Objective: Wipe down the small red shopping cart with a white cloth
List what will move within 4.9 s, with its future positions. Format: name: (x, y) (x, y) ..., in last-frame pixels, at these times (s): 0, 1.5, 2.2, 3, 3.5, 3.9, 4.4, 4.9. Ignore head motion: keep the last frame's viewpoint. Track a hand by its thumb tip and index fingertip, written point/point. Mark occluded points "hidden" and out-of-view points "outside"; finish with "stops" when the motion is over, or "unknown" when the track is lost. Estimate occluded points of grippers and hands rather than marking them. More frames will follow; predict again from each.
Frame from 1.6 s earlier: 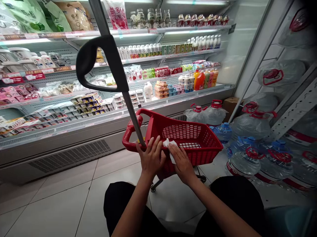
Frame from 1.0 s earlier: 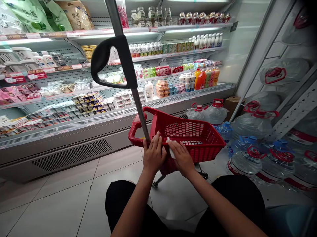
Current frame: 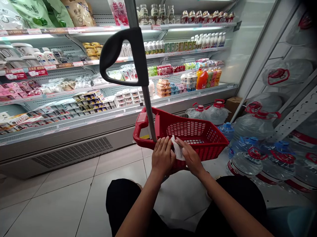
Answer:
small red shopping cart: (181, 140) (181, 141) (180, 140) (180, 140) (178, 138) (175, 137) (172, 137) (169, 137)
white cloth: (177, 149) (171, 147) (173, 142) (192, 149) (204, 153) (186, 149) (192, 162) (184, 164)
left hand: (170, 151)/(172, 139) (168, 152)/(171, 139) (168, 152)/(169, 135) (174, 153)/(175, 140) (172, 148)/(172, 136) (176, 152)/(179, 140) (180, 155)/(175, 143) (170, 152)/(166, 142)
right hand: (181, 150)/(176, 139) (174, 150)/(169, 138) (174, 152)/(168, 142) (182, 152)/(176, 142) (212, 160)/(203, 148) (193, 156)/(184, 146) (203, 170)/(191, 163) (193, 171)/(181, 161)

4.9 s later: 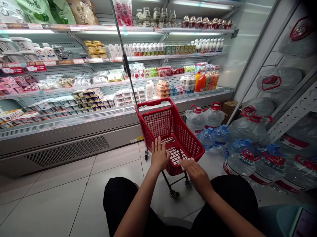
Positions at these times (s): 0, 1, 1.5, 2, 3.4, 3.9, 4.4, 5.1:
small red shopping cart: (168, 136) (172, 138) (174, 140) (176, 143) (177, 143) (177, 142) (176, 140) (176, 139)
white cloth: (182, 163) (183, 164) (185, 148) (189, 145) (201, 138) (190, 144) (207, 129) (204, 127)
left hand: (169, 152)/(165, 141) (171, 155)/(169, 148) (165, 155)/(160, 149) (165, 163)/(159, 149) (167, 160)/(168, 151) (166, 159)/(168, 150) (168, 158)/(169, 149) (170, 157)/(170, 148)
right hand: (191, 170)/(179, 160) (186, 176)/(176, 171) (189, 153)/(179, 147) (196, 151)/(186, 145) (213, 143)/(200, 135) (197, 153)/(186, 144) (211, 139)/(202, 129) (213, 133)/(203, 124)

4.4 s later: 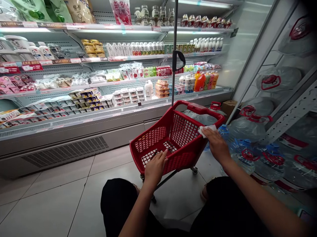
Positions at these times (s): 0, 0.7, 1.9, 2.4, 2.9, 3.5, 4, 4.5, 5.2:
small red shopping cart: (174, 141) (174, 140) (161, 139) (158, 139) (158, 138) (164, 135) (168, 135) (167, 136) (170, 140)
white cloth: (206, 130) (203, 127) (167, 150) (169, 145) (172, 162) (174, 165) (190, 158) (196, 160) (174, 147)
left hand: (166, 159)/(168, 149) (168, 158)/(169, 149) (168, 163)/(163, 144) (159, 174)/(155, 155) (157, 168)/(157, 154) (170, 166)/(171, 150) (177, 163)/(175, 148) (170, 156)/(174, 143) (159, 152)/(166, 139)
right hand: (210, 140)/(200, 130) (211, 133)/(202, 125) (170, 159)/(161, 152) (173, 150)/(164, 146) (181, 165)/(169, 159) (180, 171)/(169, 162) (197, 166)/(187, 154) (201, 165)/(195, 155) (182, 152)/(174, 142)

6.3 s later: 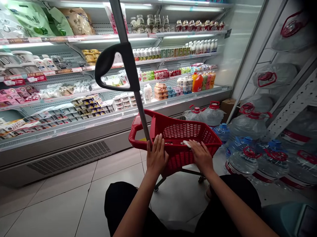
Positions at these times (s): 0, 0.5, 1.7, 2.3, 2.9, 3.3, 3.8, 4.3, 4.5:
small red shopping cart: (175, 141) (175, 141) (173, 141) (171, 139) (168, 138) stops
white cloth: (187, 144) hidden (197, 150) (183, 146) (181, 150) (190, 155) (183, 166) (184, 162) (176, 167)
left hand: (165, 150)/(165, 138) (166, 150)/(164, 135) (162, 148)/(162, 135) (168, 151)/(171, 138) (180, 156)/(181, 143) (170, 149)/(172, 139) (172, 154)/(173, 147) (180, 160)/(179, 152) (173, 161)/(170, 149)
right hand: (192, 150)/(186, 141) (171, 151)/(164, 142) (202, 154)/(196, 146) (189, 150)/(183, 144) (187, 153)/(181, 146) (194, 158)/(188, 150) (193, 170)/(182, 164) (188, 167)/(181, 162) (182, 169)/(173, 165)

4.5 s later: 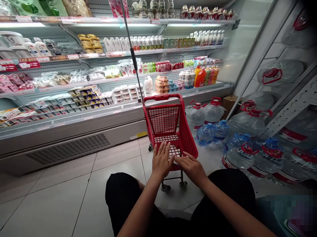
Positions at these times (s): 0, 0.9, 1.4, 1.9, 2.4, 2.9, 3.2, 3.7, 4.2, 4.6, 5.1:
small red shopping cart: (168, 132) (171, 137) (178, 136) (178, 139) (173, 139) (170, 138) (171, 137) (175, 134) (171, 132) (171, 131) (169, 130)
white cloth: (176, 161) (175, 155) (174, 151) (183, 147) (200, 132) (195, 129) (188, 133) (191, 133) (168, 160) (180, 138) (174, 155)
left hand: (174, 155)/(171, 143) (163, 156)/(162, 144) (170, 160)/(163, 145) (179, 158)/(177, 149) (170, 155)/(171, 149) (168, 153)/(169, 147) (172, 150)/(172, 140) (167, 168)/(165, 154) (175, 165)/(168, 145) (162, 161)/(160, 148) (167, 156)/(165, 144)
right hand: (182, 163)/(173, 159) (184, 157)/(174, 155) (184, 152)/(175, 148) (193, 150)/(184, 144) (210, 137)/(201, 130) (206, 134)/(196, 127) (197, 137)/(189, 129) (200, 135)/(191, 128) (177, 160)/(167, 155) (188, 139)/(178, 134) (183, 158)/(172, 153)

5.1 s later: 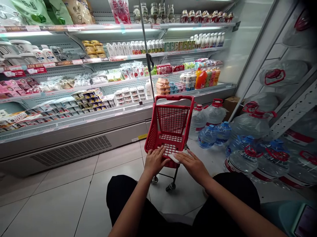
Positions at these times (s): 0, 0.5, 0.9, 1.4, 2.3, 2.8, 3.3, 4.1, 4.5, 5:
small red shopping cart: (169, 132) (170, 131) (172, 130) (174, 131) (178, 134) (176, 136) stops
white cloth: (174, 157) (177, 152) (173, 154) (170, 154) (188, 160) (174, 148) (174, 146) (145, 131) (146, 128) (155, 133)
left hand: (168, 158)/(166, 147) (169, 159)/(169, 148) (174, 159)/(175, 147) (168, 158)/(175, 153) (183, 164)/(191, 158) (178, 157)/(182, 150) (173, 152)/(179, 144) (142, 137)/(149, 129) (144, 132)/(150, 127) (154, 139)/(160, 132)
right hand: (184, 161)/(173, 155) (186, 159)/(176, 150) (179, 162)/(175, 147) (189, 163)/(187, 147) (196, 157)/(196, 144) (182, 160)/(183, 147) (181, 158)/(184, 144) (188, 159)/(185, 146) (187, 161)/(184, 147) (187, 162)/(185, 146)

